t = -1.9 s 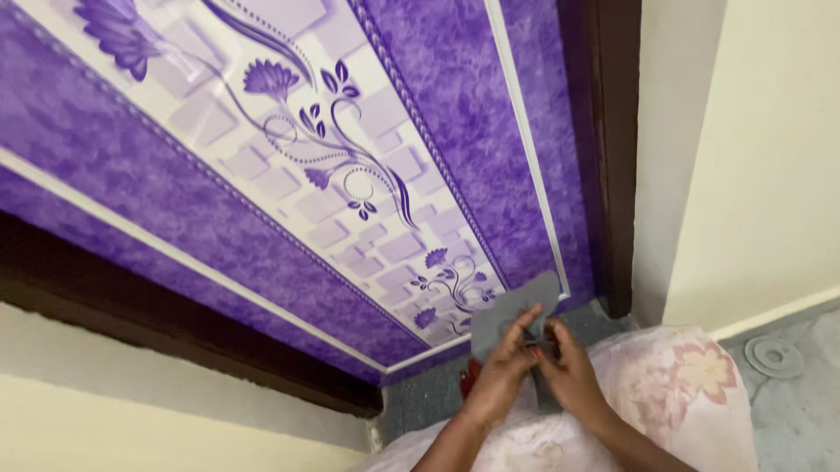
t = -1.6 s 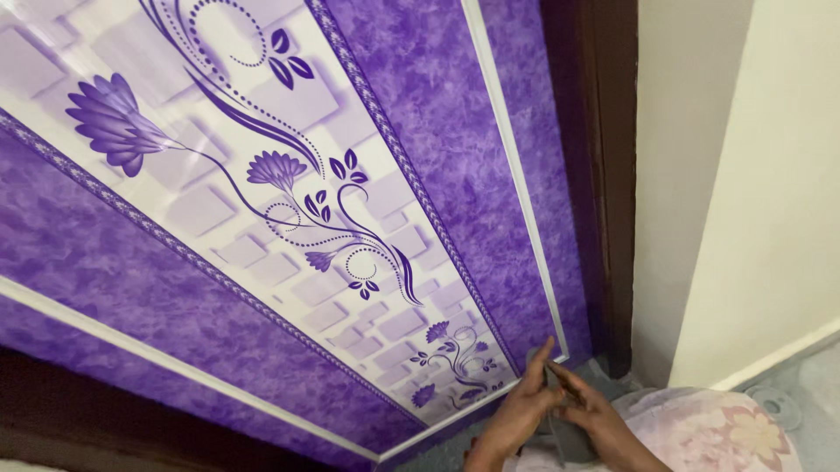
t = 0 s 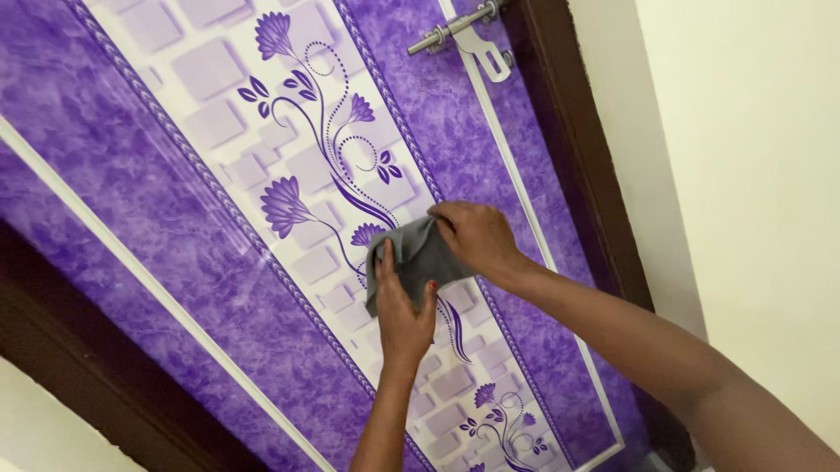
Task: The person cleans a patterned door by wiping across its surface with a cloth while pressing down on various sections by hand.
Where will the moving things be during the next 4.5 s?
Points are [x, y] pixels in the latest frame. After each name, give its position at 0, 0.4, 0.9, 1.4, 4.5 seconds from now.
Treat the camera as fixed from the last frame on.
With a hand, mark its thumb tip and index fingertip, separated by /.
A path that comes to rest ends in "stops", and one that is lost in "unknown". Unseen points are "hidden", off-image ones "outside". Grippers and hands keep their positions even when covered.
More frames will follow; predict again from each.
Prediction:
grey cleaning cloth: [417, 261] [373, 186] [346, 182] [364, 206] [437, 401]
left hand: [434, 281]/[385, 241] [378, 222]/[344, 202] [361, 182]/[326, 152] [376, 215]/[317, 185] [384, 439]/[352, 421]
right hand: [438, 222]/[431, 210] [380, 195]/[380, 171] unknown

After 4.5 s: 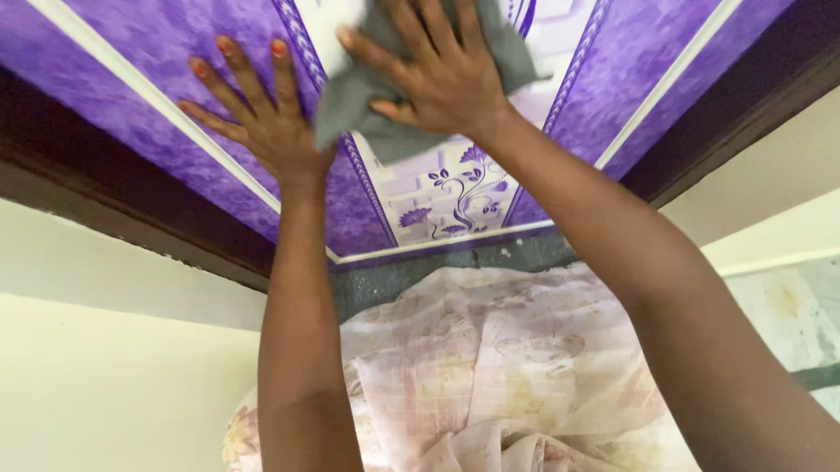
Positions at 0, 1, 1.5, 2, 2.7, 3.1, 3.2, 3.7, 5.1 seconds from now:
grey cleaning cloth: [413, 76] [419, 167] [421, 200] [458, 82] hidden outside outside outside outside
left hand: [323, 98]/[272, 49] [166, 187]/[65, 162] [287, 163]/[231, 120] [283, 141]/[214, 93] [286, 138]/[197, 88] [272, 136]/[155, 99] [275, 137]/[153, 96] [282, 139]/[179, 99] outside

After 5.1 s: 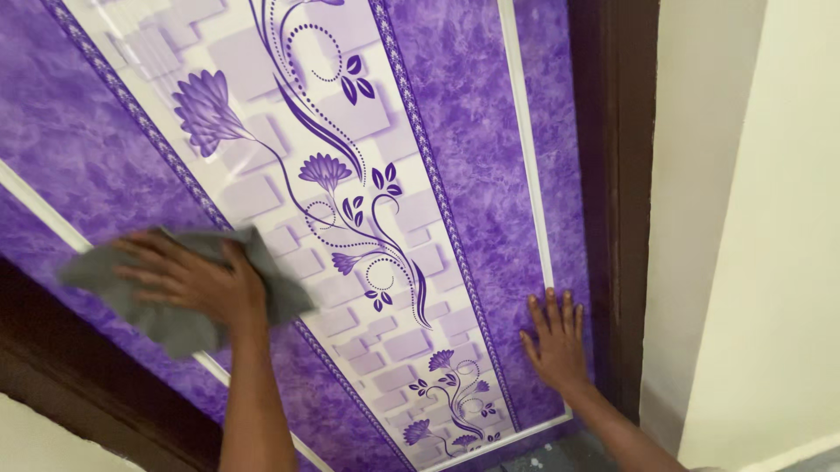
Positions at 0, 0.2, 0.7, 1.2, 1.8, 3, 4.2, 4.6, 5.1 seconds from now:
grey cleaning cloth: [184, 286] [198, 149] [487, 255] [107, 265] [445, 138] [433, 332] [343, 416] [464, 334] [524, 348]
left hand: [226, 235]/[139, 238] [264, 98]/[183, 80] [513, 275]/[536, 233] [154, 208]/[61, 206] [517, 126]/[490, 66] [480, 318]/[460, 293] [359, 386]/[311, 396] [511, 315]/[448, 301] [433, 377]/[401, 346]
right hand: [522, 331]/[531, 294] [521, 335]/[531, 302] [530, 334]/[535, 302] [502, 343]/[508, 293] [507, 329]/[515, 277] [509, 340]/[514, 295] [496, 365]/[506, 317] [518, 377]/[503, 344] [525, 351]/[540, 312]

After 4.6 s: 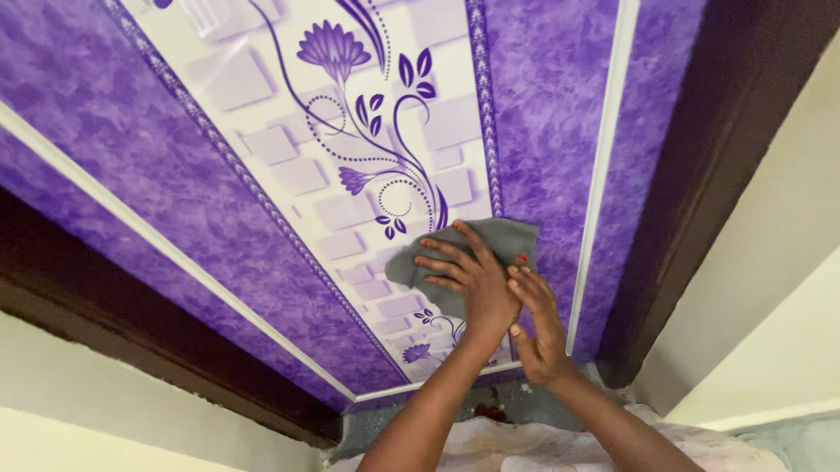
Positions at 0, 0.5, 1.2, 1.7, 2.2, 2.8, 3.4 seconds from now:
grey cleaning cloth: [466, 262] [526, 287] [339, 226] [617, 112] [604, 231] [347, 157] [567, 238]
left hand: [522, 251]/[456, 224] [425, 302]/[395, 264] [376, 289]/[338, 269] [374, 302]/[340, 279] [373, 295]/[336, 276] [367, 287]/[332, 270] [359, 286]/[308, 274]
right hand: [517, 319]/[509, 283] [526, 290]/[552, 252] [308, 250]/[287, 220] [565, 86]/[615, 40] [563, 234]/[627, 210] [286, 199]/[267, 150] [507, 261]/[510, 222]

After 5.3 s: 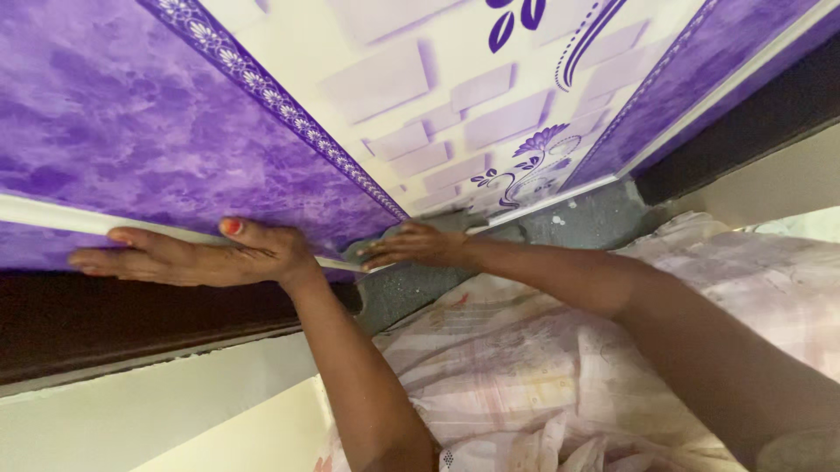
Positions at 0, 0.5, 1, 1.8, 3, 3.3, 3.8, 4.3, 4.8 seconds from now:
grey cleaning cloth: [409, 241] [526, 214] [474, 156] outside outside [662, 102] hidden [433, 27] outside
left hand: [220, 224]/[117, 236] [216, 211]/[128, 208] [208, 181]/[117, 168] [185, 179]/[87, 165] [308, 137]/[240, 94] [321, 144]/[258, 112] [319, 142]/[259, 110] [307, 153]/[249, 122] [312, 156]/[249, 122]
right hand: [418, 274]/[380, 261] [534, 198]/[495, 217] [466, 180]/[427, 168] outside outside [612, 95]/[672, 53] unknown

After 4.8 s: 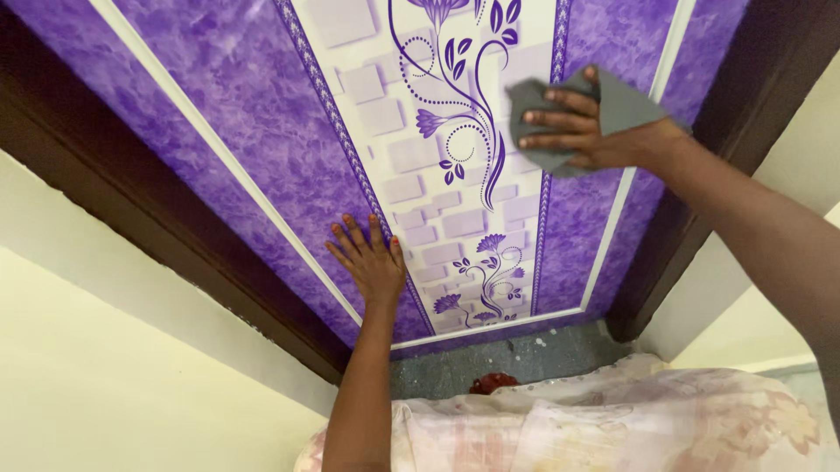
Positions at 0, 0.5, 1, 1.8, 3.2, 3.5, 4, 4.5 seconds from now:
grey cleaning cloth: [577, 122] [384, 48] [338, 273] [476, 139] [460, 324] [554, 298] [473, 222] outside
left hand: [396, 238]/[370, 214] [378, 279]/[340, 271] [354, 299]/[331, 291] [406, 278]/[369, 261] [412, 282]/[376, 263] [415, 283]/[377, 262] [420, 286]/[374, 265] [413, 290]/[375, 264]
right hand: [577, 165]/[532, 144] [341, 96]/[304, 34] [337, 296]/[295, 288] [434, 163]/[418, 120] [449, 307]/[430, 319] [549, 302]/[521, 316] [459, 252]/[434, 237] outside

